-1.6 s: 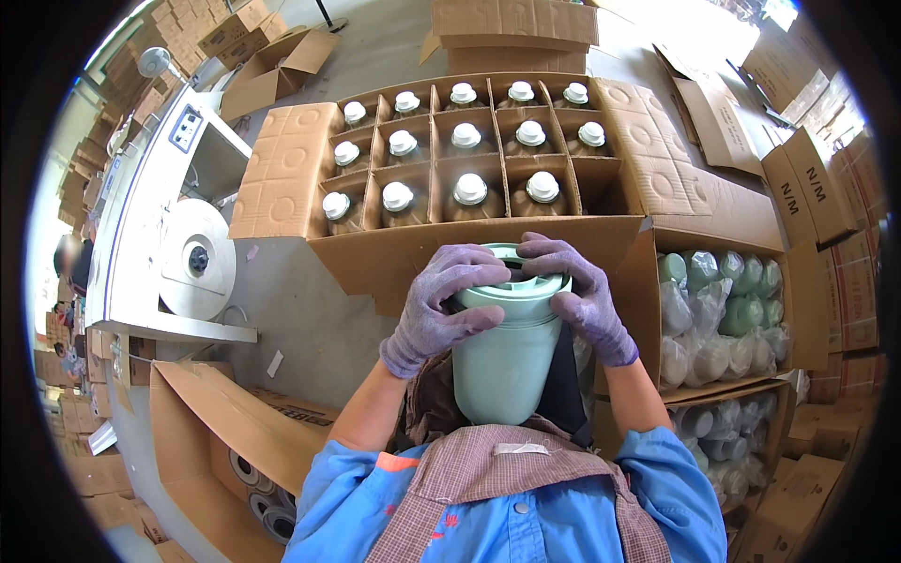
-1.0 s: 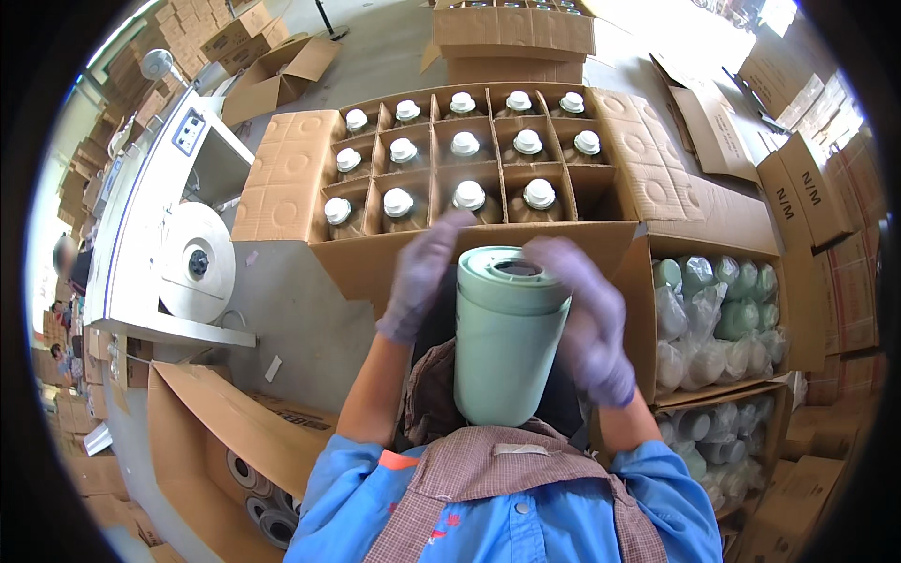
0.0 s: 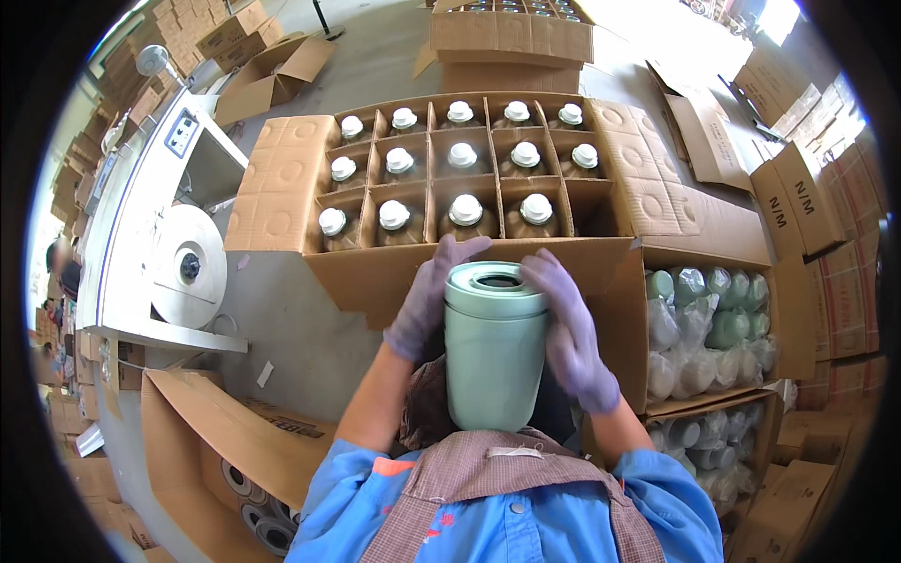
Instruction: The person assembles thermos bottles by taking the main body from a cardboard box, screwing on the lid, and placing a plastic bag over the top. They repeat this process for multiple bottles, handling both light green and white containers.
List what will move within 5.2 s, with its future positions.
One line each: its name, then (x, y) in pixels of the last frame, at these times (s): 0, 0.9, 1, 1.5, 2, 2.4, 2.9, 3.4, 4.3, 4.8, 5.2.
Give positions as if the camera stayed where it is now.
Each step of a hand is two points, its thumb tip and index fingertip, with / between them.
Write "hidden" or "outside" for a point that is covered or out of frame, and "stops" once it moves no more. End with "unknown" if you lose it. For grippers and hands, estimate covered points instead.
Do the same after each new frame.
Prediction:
light green thermos: (496, 359) (490, 364) (496, 358) (503, 363) (492, 371) (512, 398) (551, 416) (523, 423) (424, 344) (466, 363) (475, 358)
light green thermos base ring: (497, 283) (486, 304) (497, 289) (500, 287) (488, 297) (530, 352) (619, 406) (612, 463) (488, 440) hidden hidden
left hand: (453, 254)/(480, 251) (472, 238)/(490, 239) (447, 219)/(473, 212) (457, 232)/(488, 229) (479, 250)/(513, 246) (505, 297)/(542, 282) (587, 364)/(601, 339) (446, 396)/(448, 370) (418, 233)/(439, 231) (493, 266)/(486, 268) (511, 264)/(500, 264)
right hand: (557, 312)/(530, 268) (537, 339)/(528, 259) (570, 288)/(557, 233) (545, 288)/(524, 251) (515, 306)/(488, 301) (545, 359)/(522, 355) (618, 397)/(628, 390) (601, 460)/(601, 447) (481, 441)/(482, 433) (720, 335)/(727, 334) (734, 320)/(733, 323)

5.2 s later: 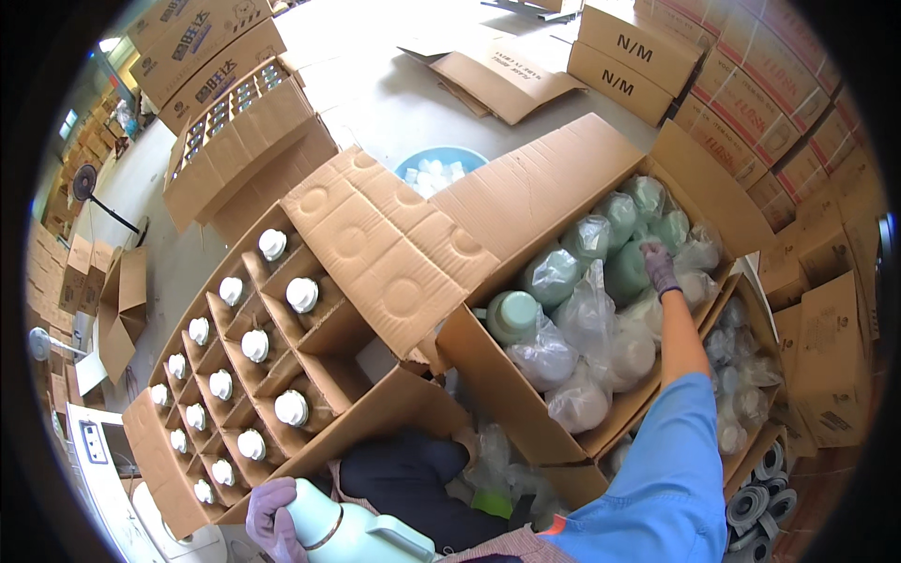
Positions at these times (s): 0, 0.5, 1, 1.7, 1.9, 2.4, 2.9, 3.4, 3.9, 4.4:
light green thermos: (363, 536) (381, 538) (381, 538) (381, 538) (381, 538) (381, 538) (365, 543) (733, 433) (718, 410) (673, 405)
clear plastic bag: (633, 260) (306, 436) (232, 390) (284, 468) (310, 496) (360, 504) (360, 542) (745, 440) (726, 412) (676, 403)
left hand: (286, 510)/(291, 495) (255, 452)/(233, 388) (207, 411)/(213, 382) (309, 546)/(298, 540) outside outside outside outside/(457, 554) (559, 476)/(581, 452) (561, 477)/(570, 460)
right hand: (641, 246)/(642, 246) (204, 364)/(190, 363) (253, 408)/(239, 380) (365, 515)/(361, 503) (408, 515)/(397, 501) (464, 534)/(458, 524) (401, 536)/(399, 523) (724, 480)/(728, 464) (715, 441)/(719, 436) (678, 426)/(680, 424)

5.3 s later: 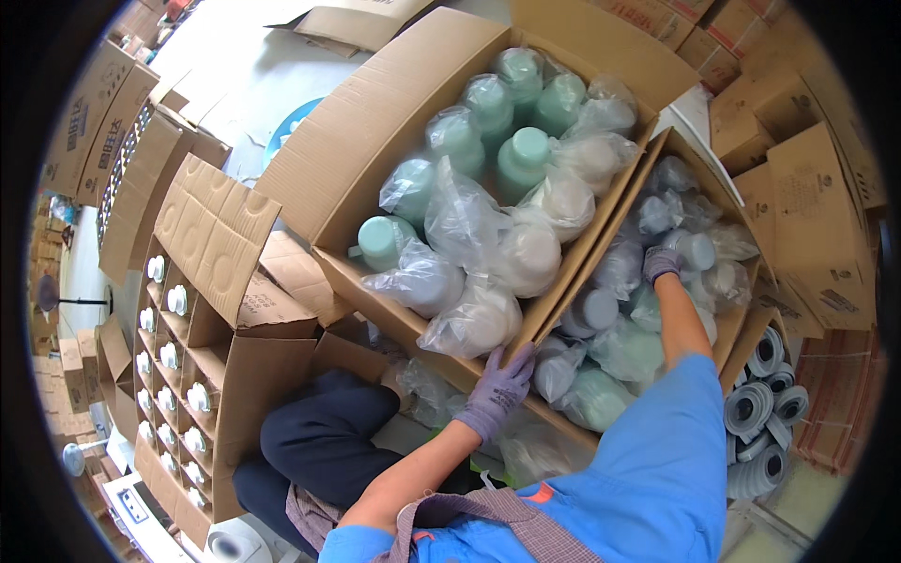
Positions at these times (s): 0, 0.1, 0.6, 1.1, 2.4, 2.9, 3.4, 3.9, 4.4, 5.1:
gray-white thermos body: (676, 253) (689, 250) (457, 379) outside (239, 547) (250, 551) (327, 501) (435, 387) (385, 438) (393, 432)
silver glass liner with white stopper: (204, 401) (204, 401) (204, 401) (204, 401) (166, 457) (214, 475) hidden hidden hidden hidden
gray-white thermos cup lid: (700, 252) (723, 249) (669, 390) hidden hidden hidden (340, 549) (338, 554) (352, 555) (316, 556)
left hand: (521, 384)/(526, 370) (521, 383)/(527, 369) (385, 406)/(332, 349) outside (154, 461)/(161, 422) (211, 507)/(201, 449) (271, 538)/(241, 476) (331, 548)/(329, 516) (333, 543)/(291, 497) (351, 556)/(306, 507)
right hand: (660, 261)/(660, 258) (676, 270)/(676, 269) (555, 466)/(566, 461) (285, 515)/(292, 508) (216, 512)/(197, 519) (198, 493)/(175, 435) (315, 487)/(293, 424) (469, 385)/(450, 361) (474, 387)/(446, 369) (474, 386)/(445, 373)

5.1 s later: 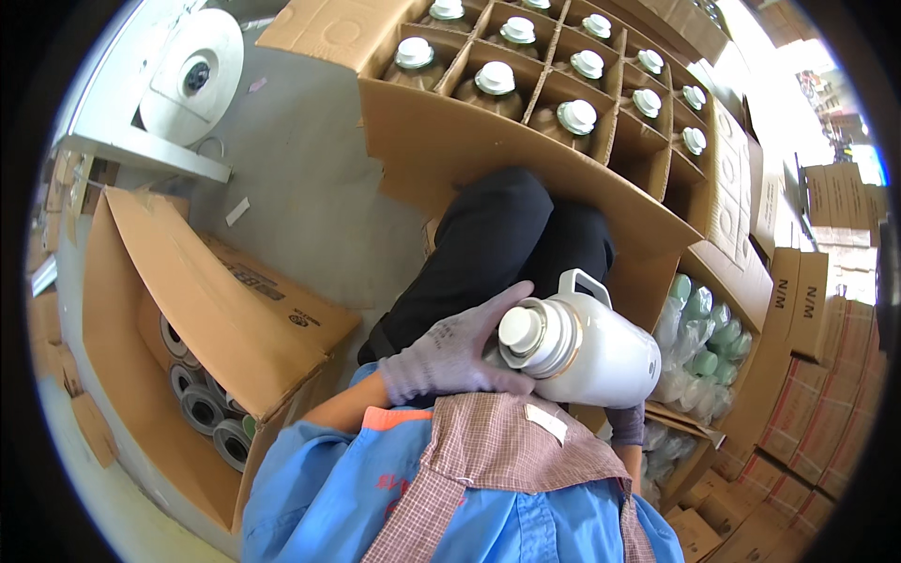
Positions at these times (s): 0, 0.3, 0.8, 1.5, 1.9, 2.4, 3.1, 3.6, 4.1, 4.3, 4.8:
gray-white thermos body: (602, 355) (577, 354) (582, 344) (560, 320) (543, 326) (568, 339) (568, 321) (560, 323) (573, 331) (560, 314) (557, 306)
gray-white thermos cup lid: (467, 335) (450, 311) hidden hidden hidden hidden hidden hidden hidden hidden hidden
gray thermos base ring: hidden hidden hidden hidden (512, 554) (713, 395) (623, 250) (616, 256) (630, 266) (608, 238) (610, 237)
left hand: (526, 391)/(524, 294) (461, 323)/(460, 267) (501, 223)/(501, 185) (563, 228)/(563, 204) (552, 215)/(553, 207) (643, 257)/(637, 163) (597, 285)/(610, 235) (585, 240)/(595, 241) (633, 307)/(630, 247) (575, 172)/(594, 190) (606, 240)/(602, 220)
right hand: (603, 384)/(612, 362) (593, 382)/(603, 360) (583, 238)/(576, 245) (575, 547)/outside (529, 557)/(523, 559) (689, 434)/(708, 437) (649, 310)/(638, 247) (610, 321)/(634, 263) (671, 271)/(638, 244) (664, 263)/(642, 233) (652, 262)/(629, 218)

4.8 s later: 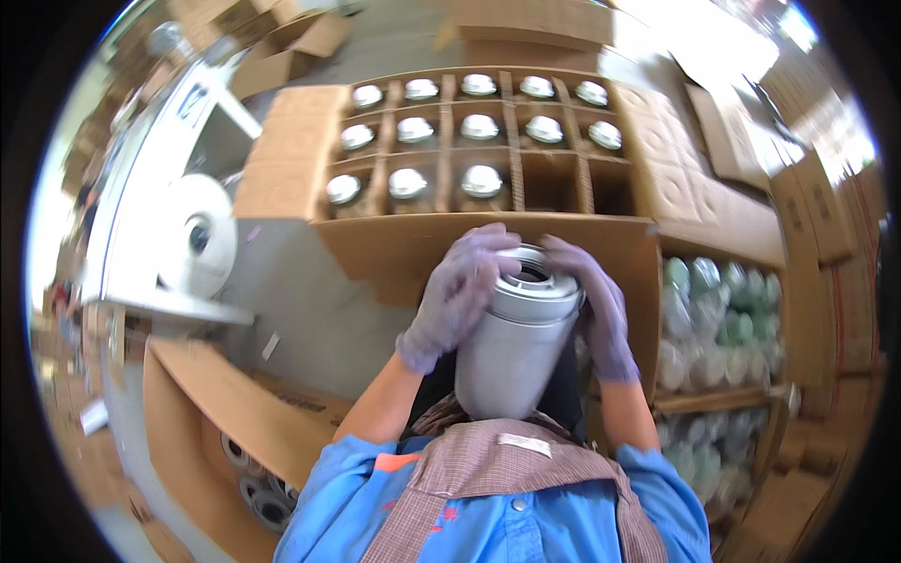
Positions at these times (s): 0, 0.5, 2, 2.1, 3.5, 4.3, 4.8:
gray thermos base ring: (529, 279) (571, 277) (511, 274) (518, 273) (509, 289) stops
left hand: (514, 285)/(519, 267) (520, 244)/(521, 222) (516, 226)/(533, 235) (509, 215)/(529, 225) (502, 287)/(486, 284) (503, 298)/(507, 276) (515, 292)/(496, 278)
right hand: (579, 281)/(548, 252) (595, 265)/(582, 225) (504, 330)/(507, 257) (530, 309)/(528, 244) (543, 290)/(549, 296) (545, 286)/(546, 294) (555, 282)/(550, 288)

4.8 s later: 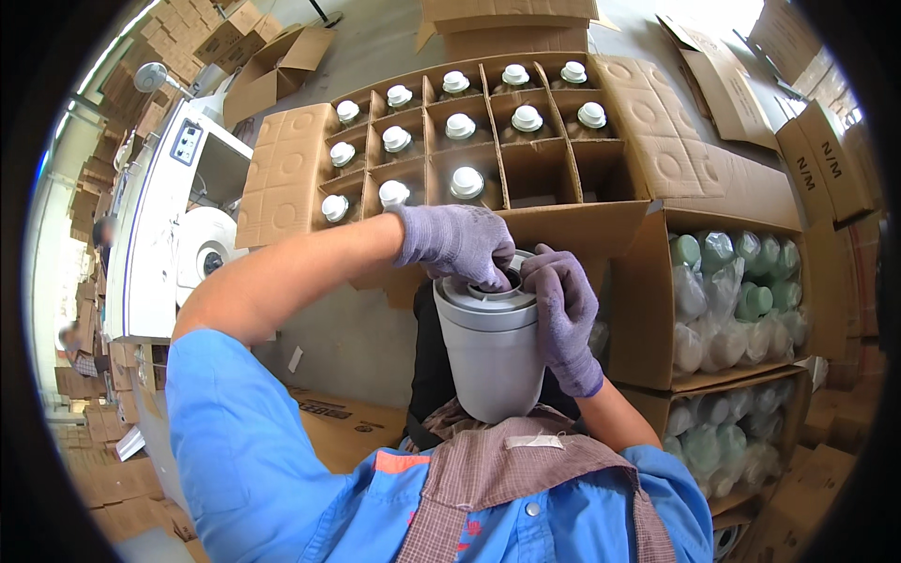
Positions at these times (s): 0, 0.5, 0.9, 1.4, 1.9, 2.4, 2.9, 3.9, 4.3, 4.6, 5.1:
gray-white thermos body: (493, 356) (479, 356) (488, 349) (481, 351) (493, 344) (497, 366) (502, 379) (500, 376) (508, 375) (504, 375) (511, 358)
gray thermos base ring: (489, 287) (482, 291) (492, 282) (484, 286) (501, 276) (499, 306) (503, 311) (476, 317) (491, 310) (486, 315) (494, 306)
left hand: (501, 289)/(483, 276) (482, 231)/(502, 221) (465, 249)/(489, 234) (478, 238)/(505, 229) (489, 261)/(503, 243) (499, 314)/(516, 301) (507, 316)/(512, 299) (489, 308)/(447, 316) (481, 311)/(481, 295) (473, 321)/(501, 294) (483, 321)/(506, 301)
right hand: (538, 276)/(533, 282) (474, 357)/(483, 275) (515, 296)/(499, 260) (493, 310)/(487, 266) (529, 292)/(524, 251) (509, 356)/(530, 318) (508, 351)/(531, 323) (537, 330)/(514, 305) (549, 328)/(524, 299) (558, 330)/(522, 302) (568, 308)/(527, 292)

